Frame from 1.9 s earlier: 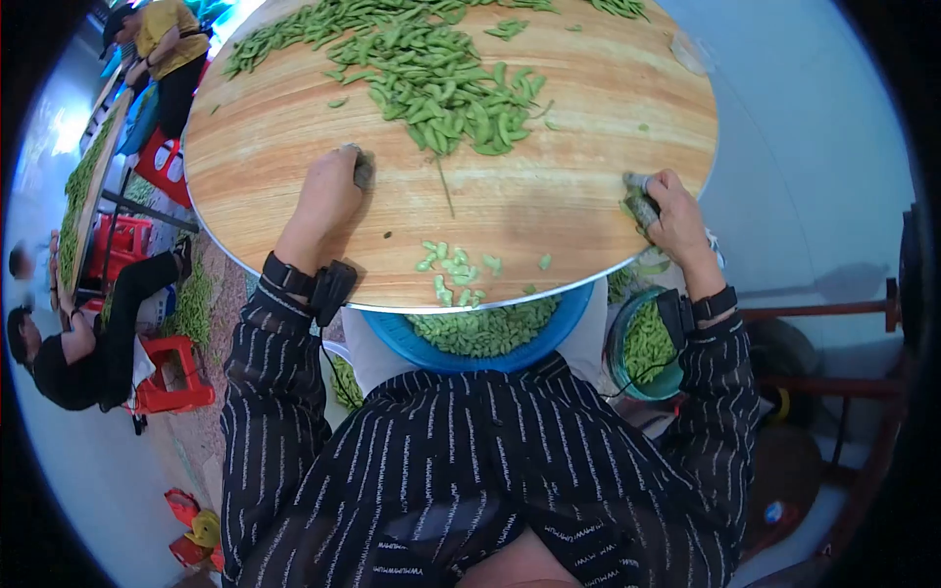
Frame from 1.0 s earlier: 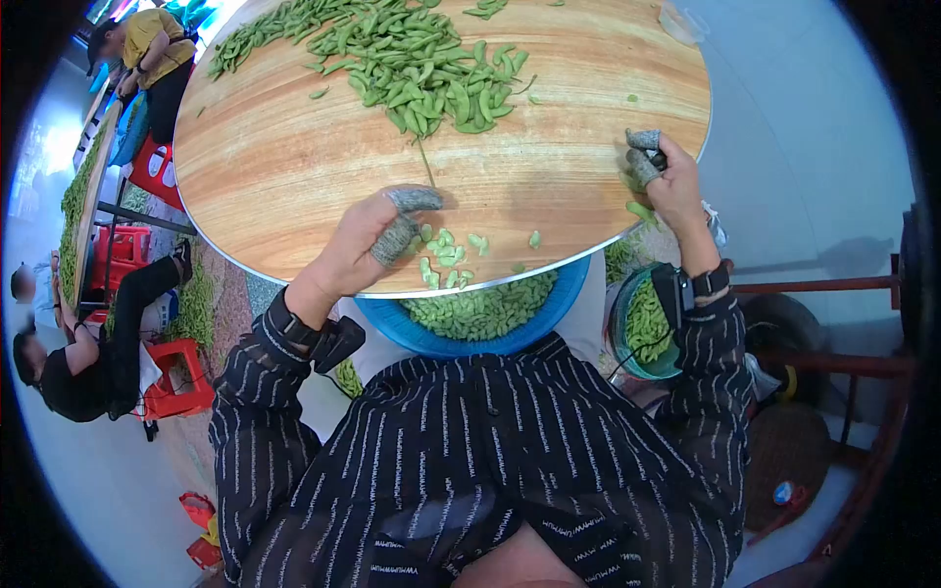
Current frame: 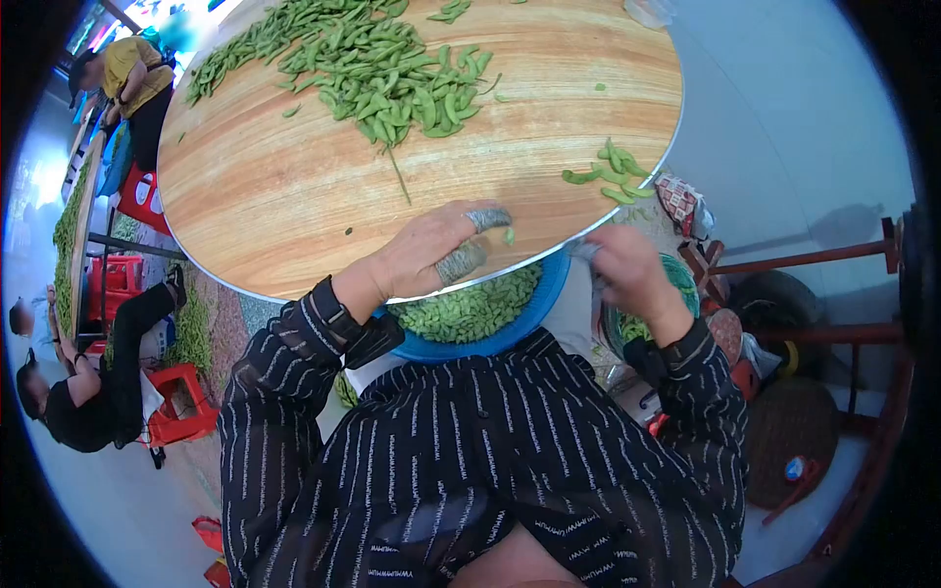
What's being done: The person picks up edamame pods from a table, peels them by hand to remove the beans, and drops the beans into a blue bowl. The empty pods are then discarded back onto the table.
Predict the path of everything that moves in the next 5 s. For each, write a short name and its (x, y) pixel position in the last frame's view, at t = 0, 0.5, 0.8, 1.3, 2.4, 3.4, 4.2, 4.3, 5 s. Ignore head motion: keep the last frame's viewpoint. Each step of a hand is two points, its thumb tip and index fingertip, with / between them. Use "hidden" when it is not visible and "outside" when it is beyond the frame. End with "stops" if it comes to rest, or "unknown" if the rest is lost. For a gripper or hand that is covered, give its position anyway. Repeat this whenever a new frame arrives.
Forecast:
heap of green edamame pods: (406, 91) (406, 91) (406, 91) (391, 85) (375, 114) (396, 102) (395, 98) (387, 102) (387, 102)
long thin plant stem: (400, 176) (400, 176) (400, 176) (400, 176) hidden hidden hidden hidden (426, 201)
left hand: (488, 249)/(504, 215) (495, 377)/(503, 369) (427, 340)/(445, 333) (283, 122)/(298, 115) (307, 126)/(312, 120) (344, 154)/(346, 141) (331, 129)/(329, 101) (343, 137)/(339, 102) (389, 203)/(392, 199)
right hand: (601, 267)/(589, 254) (620, 183)/(609, 161) (693, 185)/(696, 171) (407, 37)/(403, 27) (449, 120)/(414, 109) (490, 191)/(486, 158) (474, 184)/(470, 163) (450, 180)/(434, 163) (475, 155)/(467, 135)

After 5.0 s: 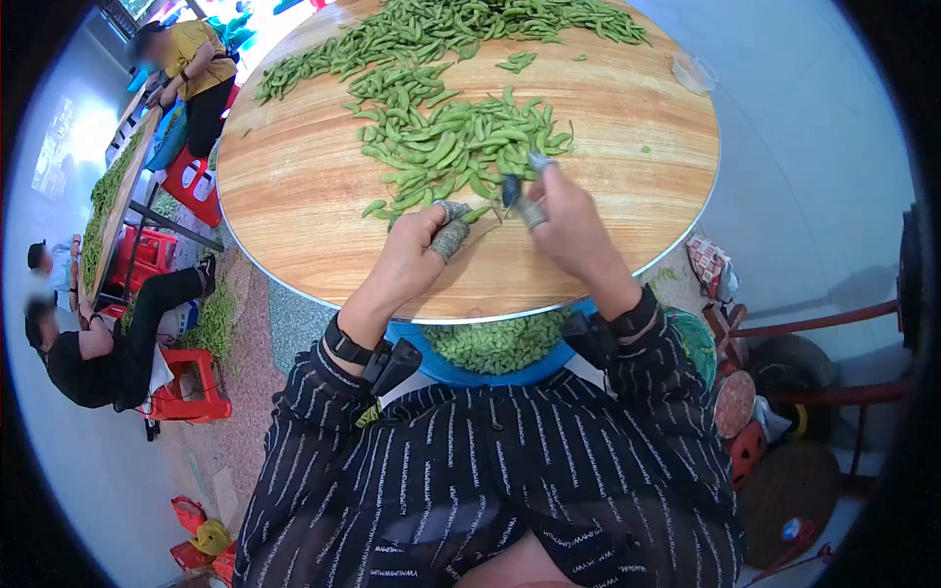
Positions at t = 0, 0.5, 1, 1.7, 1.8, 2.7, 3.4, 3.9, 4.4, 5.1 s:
long thin plant stem: (485, 235) (488, 266) (468, 263) (479, 273) (480, 274) hidden hidden hidden hidden hidden
green edamame pod: (475, 215) (457, 211) (426, 200) (466, 217) (467, 217) (498, 249) (502, 250) (490, 243) (484, 237) (500, 234)
left hand: (456, 231)/(459, 228) (452, 229)/(457, 223) (427, 222)/(427, 209) (464, 246)/(462, 229) (466, 245)/(464, 228) (480, 278)/(477, 255) (483, 281)/(476, 268) (477, 235)/(485, 242) (475, 253)/(474, 246) (472, 240)/(476, 227)
right hand: (535, 201)/(530, 182) (526, 210)/(516, 193) (491, 190)/(476, 196) (508, 244)/(502, 232) (508, 253)/(504, 236) (513, 259)/(502, 258) (512, 268)/(501, 254) (498, 262)/(498, 258) (501, 262)/(501, 256) (517, 247)/(508, 243)

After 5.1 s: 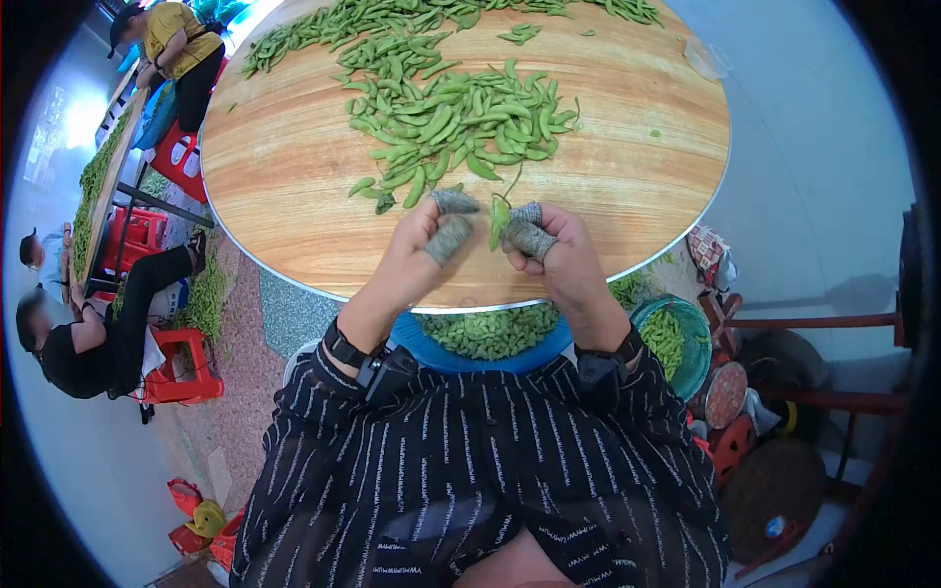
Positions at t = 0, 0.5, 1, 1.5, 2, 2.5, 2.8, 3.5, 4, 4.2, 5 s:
long thin plant stem: hidden hidden hidden hidden (573, 258) (576, 264) (578, 268) (547, 280) (523, 289) (513, 292) (476, 264)
green edamame pod: (498, 220) (498, 224) (507, 232) (502, 235) (480, 245) (495, 233) (484, 231) (536, 206) (544, 235) (553, 225) (583, 201)
left hand: (467, 226)/(472, 212) (482, 248)/(476, 231) (481, 268)/(477, 238) (486, 253)/(482, 245) (467, 234)/(477, 249) (479, 268)/(475, 245) (474, 238)/(472, 242) (478, 279)/(489, 271) (523, 246)/(530, 219) (523, 264)/(533, 253) (476, 231)/(475, 212)
right hand: (518, 235)/(507, 231) (516, 249)/(504, 233) (504, 253)/(500, 251) (500, 256)/(496, 247) (498, 261)/(501, 248) (495, 260)/(492, 256) (490, 258)/(489, 248) (541, 225)/(534, 221) (570, 241)/(531, 238) (582, 228)/(547, 228) (583, 214)/(578, 200)

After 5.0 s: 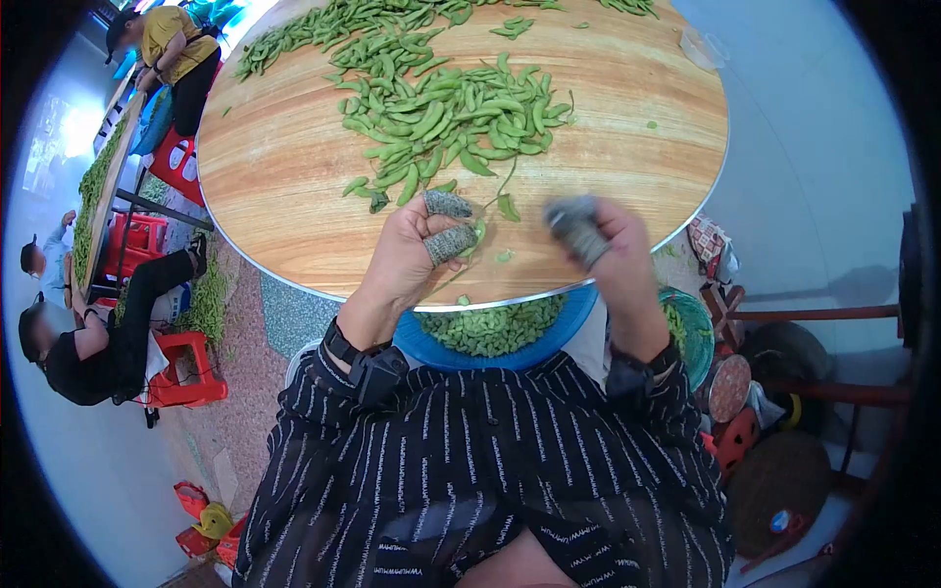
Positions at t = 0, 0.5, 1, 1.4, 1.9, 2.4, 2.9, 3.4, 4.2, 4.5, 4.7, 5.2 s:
long thin plant stem: (468, 262) (536, 233) (655, 122) stops
green edamame pod: (575, 195) (590, 183) (692, 150) stops
green edamame pod: hidden hidden (451, 205) (469, 222) (483, 246) (485, 244) (491, 237) (479, 236) (473, 253) (584, 204) (594, 197) (594, 197)
green edamame pod: (443, 187) (443, 187) (443, 187) (443, 187) (443, 187) (443, 187) (443, 187) (443, 187) (443, 187) (443, 187) (443, 189) (479, 234)
left hand: (468, 227)/(467, 208) (481, 218)/(483, 201) (476, 277)/(475, 257) (460, 247)/(449, 225) (469, 276)/(475, 238) (478, 275)/(467, 259) (488, 256)/(473, 243) (460, 227)/(473, 242) (472, 262)/(479, 249) (470, 251)/(474, 231) (439, 196)/(432, 182) (469, 243)/(457, 229)
right hand: (576, 209)/(571, 193) (600, 202)/(592, 184) (629, 226)/(626, 204) (507, 251)/(494, 242) (505, 249)/(493, 253) (502, 257)/(488, 240) (508, 243)/(498, 234) (487, 253)/(483, 245) (495, 263)/(493, 254) (597, 221)/(597, 199) (585, 227)/(582, 202) (495, 226)/(480, 218)

